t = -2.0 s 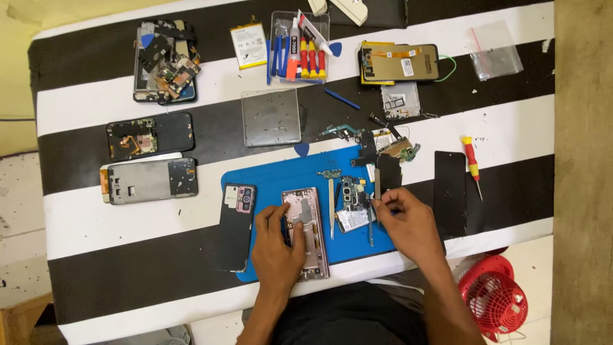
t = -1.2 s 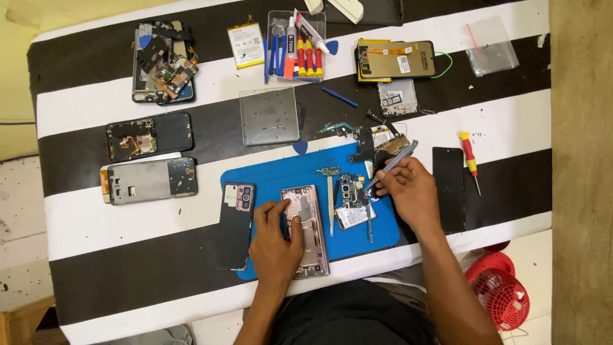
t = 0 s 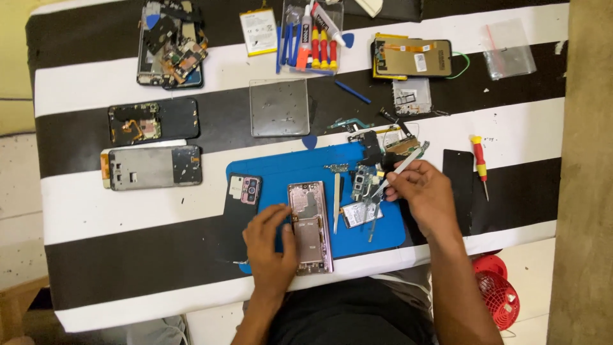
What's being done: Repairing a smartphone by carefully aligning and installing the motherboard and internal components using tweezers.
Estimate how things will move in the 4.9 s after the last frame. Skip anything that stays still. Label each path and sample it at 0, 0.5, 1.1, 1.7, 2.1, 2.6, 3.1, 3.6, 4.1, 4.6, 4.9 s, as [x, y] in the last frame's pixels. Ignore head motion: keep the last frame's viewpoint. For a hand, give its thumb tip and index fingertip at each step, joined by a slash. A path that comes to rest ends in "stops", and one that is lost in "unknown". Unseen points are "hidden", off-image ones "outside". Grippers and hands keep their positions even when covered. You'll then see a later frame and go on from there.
metal tweezers: [398, 170] [343, 171] [338, 170] [324, 169] [339, 163] [326, 166] [335, 166] [352, 178] [335, 173] [332, 172] [343, 167]
motherboard with camera module: [367, 184] [319, 191] [315, 189] [306, 192] [307, 192] [307, 197] stops
left hand: [286, 227]/[288, 210] [293, 224]/[295, 208] [319, 236]/[316, 217] [317, 236]/[320, 225] [321, 238]/[318, 222] [321, 237]/[317, 220] [321, 238]/[317, 220] [321, 237]/[318, 220] [321, 237]/[316, 219] [319, 234]/[306, 205] [312, 226]/[307, 204]
right hand: [389, 175]/[398, 172] [336, 179]/[341, 170] [333, 178]/[337, 169] [320, 178]/[322, 166] [330, 169]/[335, 163] [316, 171]/[320, 163] [326, 170]/[328, 162] [340, 185]/[346, 173] [327, 180]/[327, 169] [326, 182]/[326, 163] [336, 173]/[338, 161]

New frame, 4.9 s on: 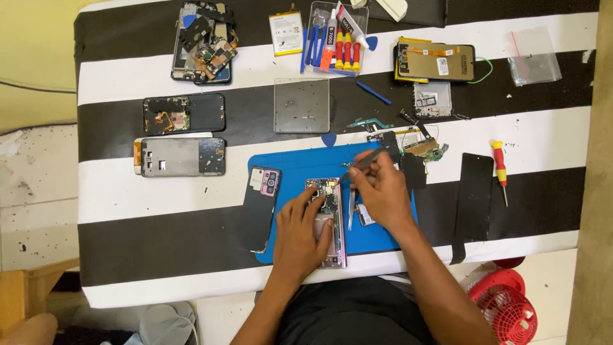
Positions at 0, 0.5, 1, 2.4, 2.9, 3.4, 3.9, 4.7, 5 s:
metal tweezers: [361, 164] [363, 169] [366, 167] [366, 170] [365, 171] [385, 179] [391, 193] [375, 206] [372, 206]
left hand: [327, 220]/[324, 199] [334, 221]/[326, 180] [316, 206]/[318, 176] [320, 201]/[321, 182] [304, 198]/[306, 181] [300, 210]/[300, 191] [310, 219]/[302, 196] [338, 223]/[306, 188] [341, 229]/[306, 189]
right hand: [353, 170]/[356, 158] [356, 174]/[361, 163] [360, 171]/[364, 161] [357, 171]/[360, 165] [356, 172]/[360, 165] [374, 178]/[381, 171] [383, 198]/[389, 188] [365, 211]/[368, 204] [362, 210]/[366, 205]

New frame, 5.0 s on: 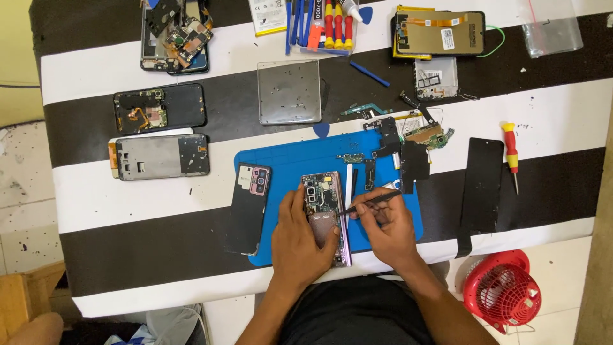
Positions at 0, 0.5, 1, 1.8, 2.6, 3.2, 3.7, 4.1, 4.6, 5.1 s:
metal tweezers: [370, 203] [376, 201] [378, 202] [379, 202] [373, 204] [365, 213] [355, 214] [345, 212] [364, 204] [361, 206]
left hand: [337, 228]/[298, 187] [337, 228]/[299, 187] [339, 231]/[301, 184] [339, 233]/[298, 180] [328, 218]/[290, 179] [333, 229]/[298, 180] stops
right hand: [359, 207]/[363, 201] [364, 206]/[369, 200] [369, 207]/[373, 196] [370, 205]/[374, 196] [365, 205]/[369, 196] [360, 212]/[361, 204] [348, 219]/[348, 209] [339, 219]/[339, 213] [357, 208]/[360, 201] [351, 212]/[353, 202]

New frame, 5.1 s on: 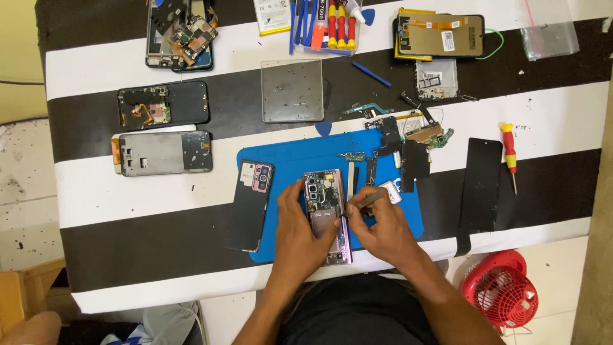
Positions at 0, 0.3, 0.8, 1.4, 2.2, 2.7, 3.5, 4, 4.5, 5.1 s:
metal tweezers: [363, 203] [376, 183] [320, 183] [318, 187] [336, 159] [332, 159] [331, 160] [326, 161] [322, 164] [350, 149]
left hand: [335, 224]/[300, 178] [334, 215]/[299, 180] [305, 215]/[297, 193] [303, 217]/[296, 194] [308, 213]/[306, 190] [317, 211]/[309, 188] [318, 203]/[307, 178] [314, 208]/[308, 187] [317, 207]/[309, 187] [316, 206]/[312, 182]
right hand: [353, 209]/[356, 199] [363, 188]/[369, 179] [309, 184]/[310, 191] [313, 188]/[310, 194] [328, 161]/[325, 160] [323, 161]/[320, 158] [323, 162]/[320, 158] [318, 164]/[315, 159] [317, 166]/[314, 163] [342, 151]/[340, 147]

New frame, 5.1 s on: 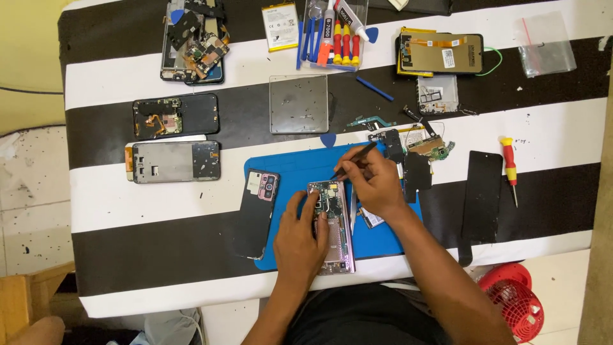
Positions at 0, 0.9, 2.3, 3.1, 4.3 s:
metal tweezers: [353, 160] [355, 167] [341, 172] [344, 169] [360, 165]
left hand: [319, 215]/[316, 191] [327, 208]/[319, 184] [323, 213]/[317, 192] [330, 211]/[324, 184] [326, 205]/[329, 187]
right hand: [345, 162]/[344, 158] [348, 167]/[344, 166] [336, 175]/[332, 173] [338, 170]/[334, 168] [353, 163]/[349, 163]

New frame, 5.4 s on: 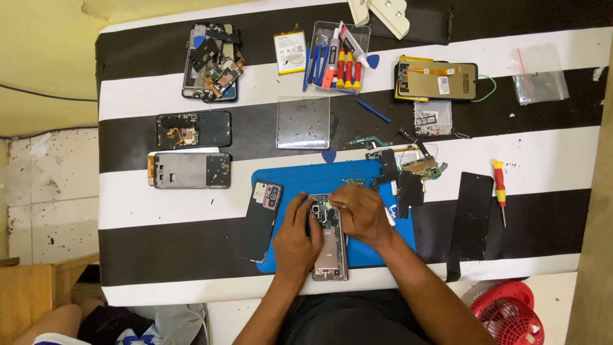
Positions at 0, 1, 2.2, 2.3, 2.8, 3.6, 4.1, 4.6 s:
metal tweezers: [341, 199] [353, 197] [355, 194] [353, 195] [353, 201] [333, 198] stops
left hand: [310, 214]/[312, 200] [328, 213]/[311, 200] [327, 211]/[307, 195] [327, 212]/[308, 195] [326, 228]/[309, 193] [308, 223]/[308, 194] [307, 210]/[307, 194] [308, 210]/[308, 196]
right hand: [331, 195]/[326, 202] [345, 200]/[344, 198] [349, 193]/[346, 191] [346, 194]/[345, 191] [345, 200]/[343, 199] [323, 199]/[321, 196] stops

